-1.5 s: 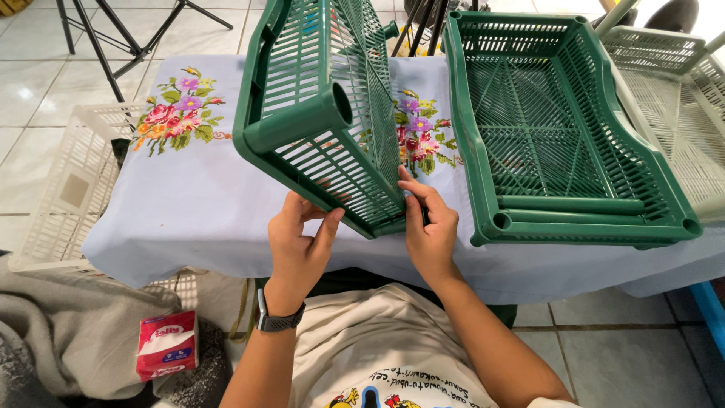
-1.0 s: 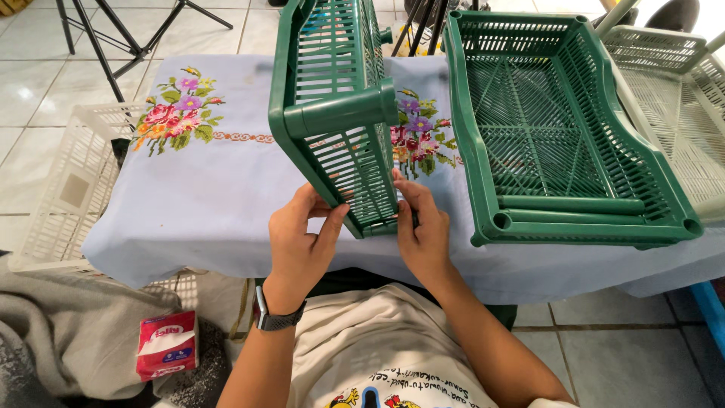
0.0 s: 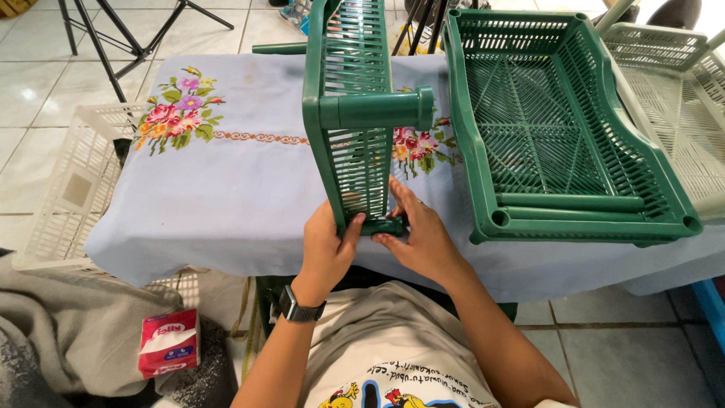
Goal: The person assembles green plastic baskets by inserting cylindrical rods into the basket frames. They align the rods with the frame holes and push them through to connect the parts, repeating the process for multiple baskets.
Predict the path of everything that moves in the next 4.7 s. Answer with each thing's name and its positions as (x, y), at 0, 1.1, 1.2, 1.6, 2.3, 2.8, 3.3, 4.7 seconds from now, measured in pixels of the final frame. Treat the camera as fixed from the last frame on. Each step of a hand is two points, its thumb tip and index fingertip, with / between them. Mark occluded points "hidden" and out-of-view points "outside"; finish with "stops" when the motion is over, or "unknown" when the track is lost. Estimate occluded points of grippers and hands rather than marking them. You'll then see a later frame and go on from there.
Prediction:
green slotted plastic basket: (352, 108) (349, 106) (349, 106) (349, 107) (351, 107) (350, 105) (331, 109) (354, 113)
short green plastic tube: (384, 227) (382, 225) (382, 225) (382, 225) (382, 226) (382, 228) (387, 228) (399, 224)
short green plastic tube: (386, 110) (382, 107) (382, 107) (381, 108) (384, 108) (387, 104) (357, 108) (389, 130)
left hand: (361, 212)/(360, 201) (359, 211)/(360, 202) (359, 212)/(360, 203) (359, 212)/(358, 204) (359, 214)/(360, 203) (353, 206)/(352, 207) (347, 206)/(347, 204) (353, 216)/(354, 216)
right hand: (375, 242)/(391, 177) (372, 242)/(391, 172) (372, 243)/(391, 172) (372, 243)/(391, 173) (373, 244)/(390, 175) (375, 243)/(387, 178) (381, 243)/(381, 181) (396, 229)/(391, 206)

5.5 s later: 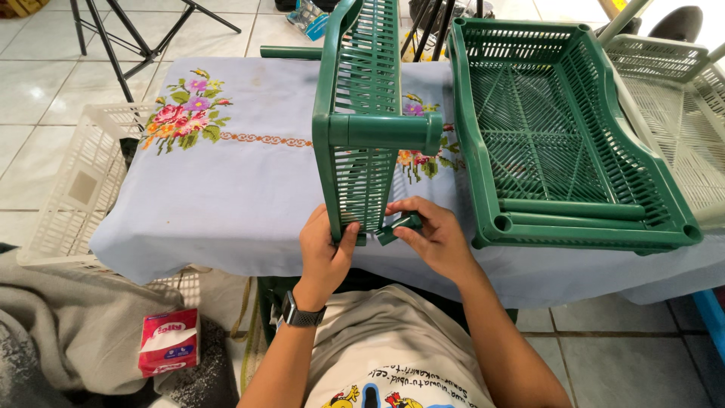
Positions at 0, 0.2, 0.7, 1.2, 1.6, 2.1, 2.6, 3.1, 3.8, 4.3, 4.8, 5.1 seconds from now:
short green plastic tube: (400, 227) (399, 228) (399, 229) (400, 228) (409, 229) (428, 235) (446, 238) (512, 232) (620, 194) (553, 172) (519, 191) (515, 193)
left hand: (357, 219)/(359, 218) (358, 218)/(361, 216) (359, 219)/(362, 217) (359, 220)/(363, 217) (361, 227)/(351, 214) (358, 243)/(322, 207) (346, 254)/(288, 221) (376, 279)/(336, 259) (446, 297)/(453, 288) (445, 297)/(456, 287) (432, 294)/(441, 284) (431, 295)/(440, 283)
right hand: (395, 233)/(390, 210) (394, 233)/(390, 210) (394, 234)/(388, 209) (394, 234)/(389, 210) (403, 232)/(400, 210) (422, 249)/(424, 227) (438, 254)/(443, 230) (495, 243)/(515, 221) (593, 204)/(634, 204) (544, 184)/(547, 158) (521, 194)/(502, 180) (518, 198)/(501, 173)

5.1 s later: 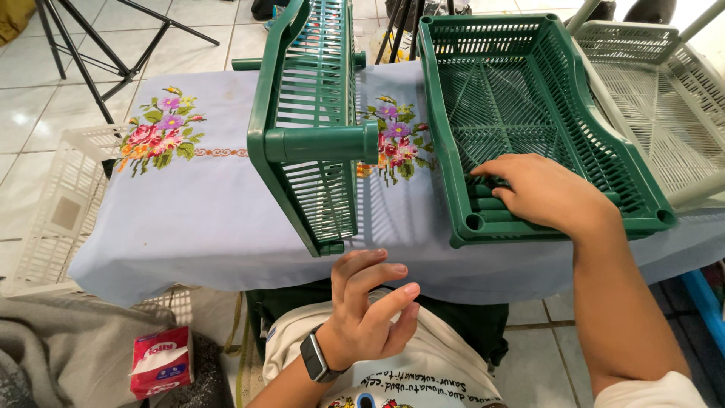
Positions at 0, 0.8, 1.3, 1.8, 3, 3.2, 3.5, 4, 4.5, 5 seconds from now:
green slotted plastic basket: (309, 124) (309, 124) (309, 124) (309, 124) (309, 124) (309, 124) (324, 129) (318, 131) (324, 132) (328, 131)
short green plastic tube: (331, 144) (331, 144) (331, 144) (331, 144) (331, 144) (331, 144) (353, 150) (353, 149) (361, 151) (366, 152)
left hand: (408, 299)/(413, 288) (409, 300)/(408, 284) (408, 299)/(407, 281) (384, 290)/(379, 271) (278, 184)/(238, 126) (305, 170)/(280, 123) (311, 170)/(295, 133) (294, 170)/(274, 129) (310, 175)/(282, 132) (313, 173)/(286, 133)
right hand: (494, 194)/(476, 170) (488, 209)/(477, 172) (486, 212)/(480, 174) (490, 211)/(482, 172) (365, 170)/(382, 102) (336, 169)/(336, 119) (347, 164)/(352, 128) (369, 168)/(368, 130) (376, 171)/(376, 134) (381, 177)/(380, 133)

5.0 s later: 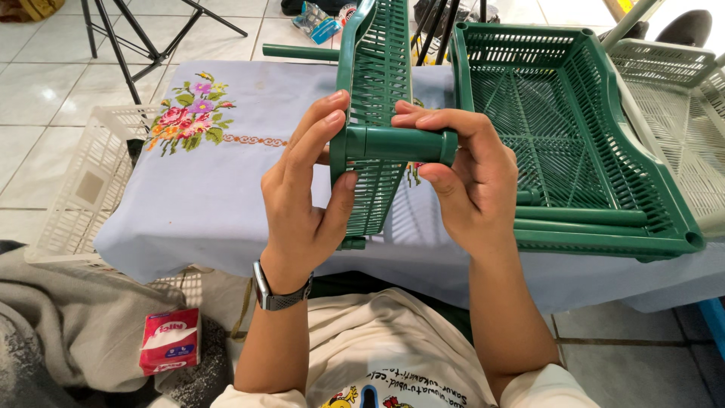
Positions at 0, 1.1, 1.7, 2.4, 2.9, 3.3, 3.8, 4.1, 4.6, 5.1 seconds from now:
green slotted plastic basket: (373, 122) (371, 123) (376, 124) (351, 120) (356, 119) (348, 120) stops
short green plastic tube: (411, 145) (410, 145) (417, 149) (429, 149) (479, 156) (555, 155) (599, 161) (638, 182) (657, 190) (627, 182)
left hand: (352, 163)/(333, 120) (349, 161)/(333, 119) (355, 165)/(340, 121) (327, 159)/(303, 114) (336, 161)/(296, 107) (333, 188)/(245, 133) (345, 260)/(253, 228) (379, 315)/(337, 331) (475, 324)/(481, 316) (479, 262)/(527, 245)
right hand: (424, 171)/(423, 128) (415, 165)/(425, 128) (411, 156)/(435, 137) (441, 170)/(447, 130) (486, 176)/(503, 136) (551, 176)/(578, 148) (594, 188)/(624, 160) (629, 212)/(661, 180) (638, 210)/(685, 206) (628, 201)/(639, 167)

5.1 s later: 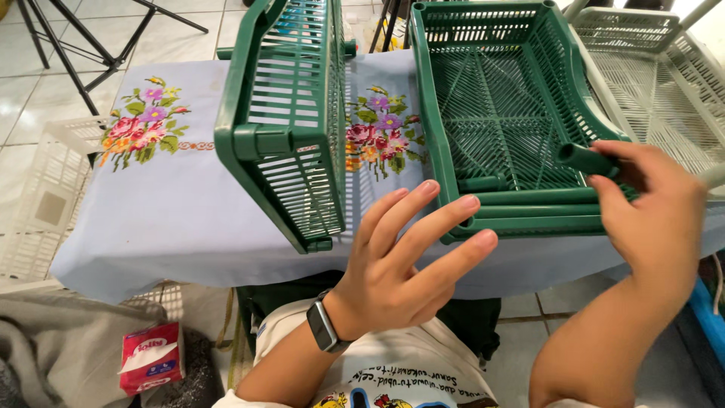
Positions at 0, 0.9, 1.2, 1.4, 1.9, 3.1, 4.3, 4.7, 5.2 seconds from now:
green slotted plastic basket: (291, 122) (291, 122) (291, 122) (291, 122) (291, 122) (291, 122) (301, 120) (305, 119) (307, 119)
short green plastic tube: (589, 161) (537, 181) stops
left hand: (443, 256)/(486, 236) (462, 251)/(490, 218) (459, 248)/(489, 218) (458, 247)/(489, 219) (458, 250)/(490, 220) (373, 294)/(388, 285) (338, 236)/(270, 208) (329, 228)/(292, 199) (328, 225)/(292, 197)
right hand: (594, 179)/(602, 144) (546, 184)/(531, 166) (542, 182)/(532, 166) (541, 182)/(534, 166) (540, 179)/(535, 162) (578, 172)/(577, 169) (340, 221)/(351, 160) (338, 226)/(351, 157) (340, 227)/(354, 159)

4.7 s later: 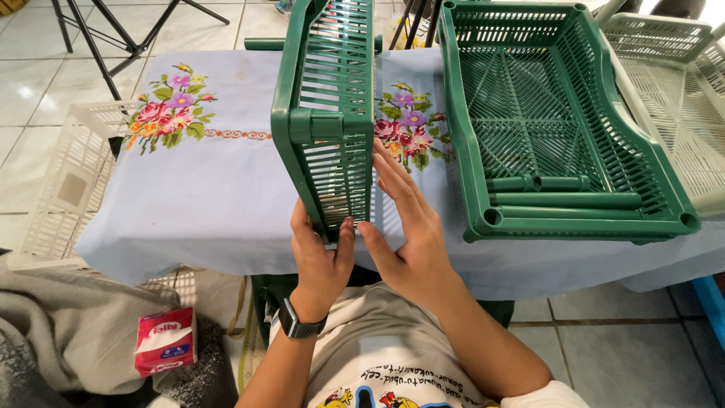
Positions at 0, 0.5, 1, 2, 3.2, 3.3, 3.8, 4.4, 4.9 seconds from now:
green slotted plastic basket: (331, 111) (333, 111) (340, 111) (363, 112) (314, 110) (306, 110) (313, 112) (324, 115) (325, 117)
left hand: (345, 221)/(311, 191) (344, 219)/(312, 189) (343, 215)/(321, 190) (339, 217)/(326, 191) (296, 225)/(307, 205) (287, 225)/(301, 204) (287, 231)/(303, 208) (291, 233)/(312, 204) (286, 235)/(310, 209)
right hand: (361, 219)/(377, 151) (362, 221)/(380, 152) (366, 220)/(384, 153) (378, 234)/(395, 165) (398, 239)/(442, 153) (399, 242)/(444, 157) (398, 224)/(427, 157) (411, 218)/(429, 165) (412, 224)/(422, 181)

